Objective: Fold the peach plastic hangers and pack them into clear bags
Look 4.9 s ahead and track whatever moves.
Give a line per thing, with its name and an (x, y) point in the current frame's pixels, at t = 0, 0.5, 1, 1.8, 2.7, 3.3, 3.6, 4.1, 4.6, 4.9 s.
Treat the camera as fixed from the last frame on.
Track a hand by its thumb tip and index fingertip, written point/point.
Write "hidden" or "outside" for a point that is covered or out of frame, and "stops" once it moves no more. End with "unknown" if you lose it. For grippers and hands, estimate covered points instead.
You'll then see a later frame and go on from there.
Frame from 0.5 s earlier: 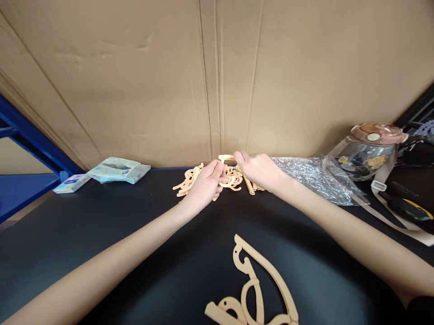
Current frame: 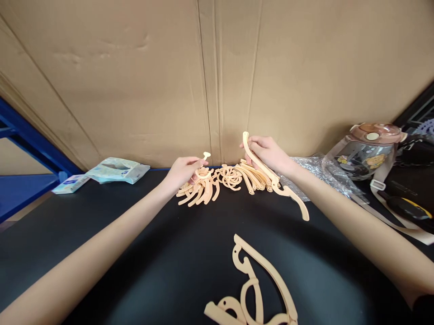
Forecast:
peach plastic folding hanger: (271, 176) (261, 176) (234, 152) (227, 165) (265, 159) hidden hidden hidden hidden hidden
peach plastic folding hanger: (261, 287) (261, 287) (261, 287) (261, 287) (261, 287) (261, 287) (258, 281) (262, 269) (274, 239) (302, 211)
left hand: (209, 161)/(210, 166) (229, 159)/(226, 165) (224, 152)/(224, 159) (225, 159)/(223, 169) (196, 163)/(192, 168) (246, 237)/(243, 225) (240, 223)/(236, 225) (248, 225)/(238, 212) (236, 183)/(237, 207) (224, 180)/(223, 191)
right hand: (248, 143)/(241, 152) (253, 140)/(251, 138) (246, 152)/(248, 153) (241, 169)/(233, 162) (264, 155)/(268, 158) (266, 158)/(264, 161) (249, 224)/(259, 223) (254, 226)/(256, 227) (252, 190)/(250, 196) (254, 162)/(250, 175)

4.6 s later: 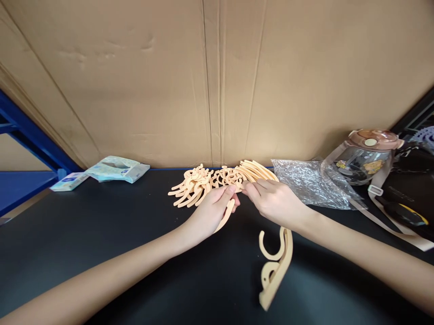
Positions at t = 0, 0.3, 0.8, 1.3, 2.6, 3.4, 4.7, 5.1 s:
peach plastic folding hanger: (273, 242) (301, 214) (231, 181) (225, 178) (239, 177) (232, 186) (241, 173) (295, 200)
left hand: (236, 185)/(236, 208) (224, 182)/(223, 193) (215, 159)/(216, 168) (235, 171)/(239, 179) (245, 180)/(229, 198) (239, 175)/(234, 187) (237, 170)/(236, 187) (247, 180)/(244, 194)
right hand: (251, 192)/(249, 198) (254, 164)/(250, 177) (264, 154)/(270, 150) (250, 171)/(248, 168) (261, 157)/(264, 164) (268, 166)/(267, 170) (258, 169)/(246, 163) (259, 167)/(259, 178)

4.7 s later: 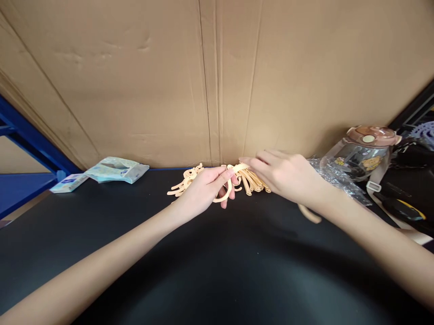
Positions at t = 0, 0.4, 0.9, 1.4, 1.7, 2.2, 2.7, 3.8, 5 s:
peach plastic folding hanger: (240, 172) (294, 197) (257, 166) (248, 195) (241, 195) (246, 161) hidden hidden hidden
left hand: (236, 169)/(235, 185) (245, 178)/(244, 192) (236, 163)/(243, 181) (249, 181)/(241, 198) (240, 180)/(234, 199) (214, 169)/(210, 181) (188, 173)/(185, 171) (165, 181)/(171, 182) (162, 178)/(168, 184)
right hand: (257, 167)/(245, 162) (258, 165)/(258, 176) (288, 159)/(293, 157) (270, 186)/(263, 193) (256, 185)/(252, 190) (239, 164)/(242, 166) (247, 180)/(256, 185) outside outside

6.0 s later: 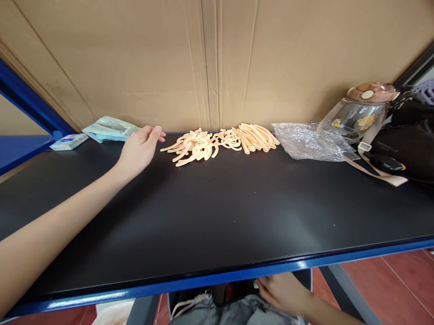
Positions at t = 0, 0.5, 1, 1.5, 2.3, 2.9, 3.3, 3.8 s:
peach notched hanger end piece: hidden hidden hidden hidden (188, 154) (187, 158) (193, 155) (226, 167)
left hand: (162, 127)/(169, 136) (163, 129)/(170, 138) (167, 133)/(172, 141) (221, 177)/(225, 165) (217, 181)/(222, 170) (189, 162)/(184, 161) (188, 156)/(185, 161) (214, 177)/(210, 181)
right hand: (259, 283)/(260, 286) (263, 295)/(255, 286) (245, 301)/(226, 278) (278, 223)/(252, 200) (247, 181)/(238, 162) unknown

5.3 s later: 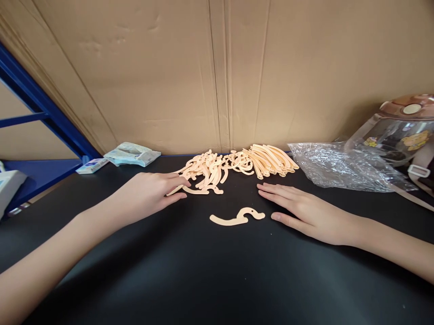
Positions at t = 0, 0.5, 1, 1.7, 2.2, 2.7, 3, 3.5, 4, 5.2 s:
peach notched hanger end piece: (202, 190) (206, 193) (211, 196) (235, 213) (237, 214) (236, 210) stops
peach plastic hanger hook: hidden hidden hidden hidden hidden hidden hidden (233, 166) (204, 189) (249, 216)

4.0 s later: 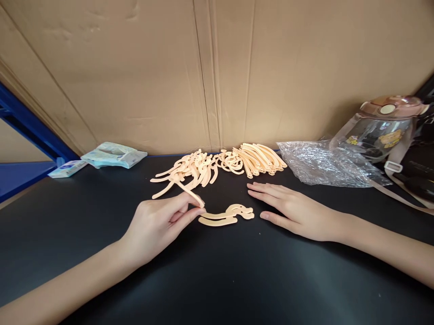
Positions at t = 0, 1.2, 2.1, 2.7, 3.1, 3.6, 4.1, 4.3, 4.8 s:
peach plastic hanger hook: (190, 192) (236, 219) (236, 218) stops
long peach hanger arm: hidden hidden hidden hidden hidden (272, 155) (273, 154) (273, 153) (269, 138)
long peach hanger arm: hidden hidden hidden hidden hidden hidden hidden (273, 153) (271, 140)
left hand: (200, 210)/(200, 210) (238, 238)/(229, 236) (228, 236)/(231, 239) (238, 266)/(214, 277) (231, 281)/(209, 280) (231, 280)/(208, 278) (230, 277)/(207, 277) (229, 275)/(207, 275) (209, 221)/(204, 236)
right hand: (262, 217)/(247, 193) (262, 217)/(247, 194) (261, 216)/(246, 194) (261, 215)/(246, 194) (271, 188)/(261, 181) (271, 168)/(277, 153) (277, 161)/(276, 157) (287, 157)/(281, 157) (299, 146)/(288, 151)

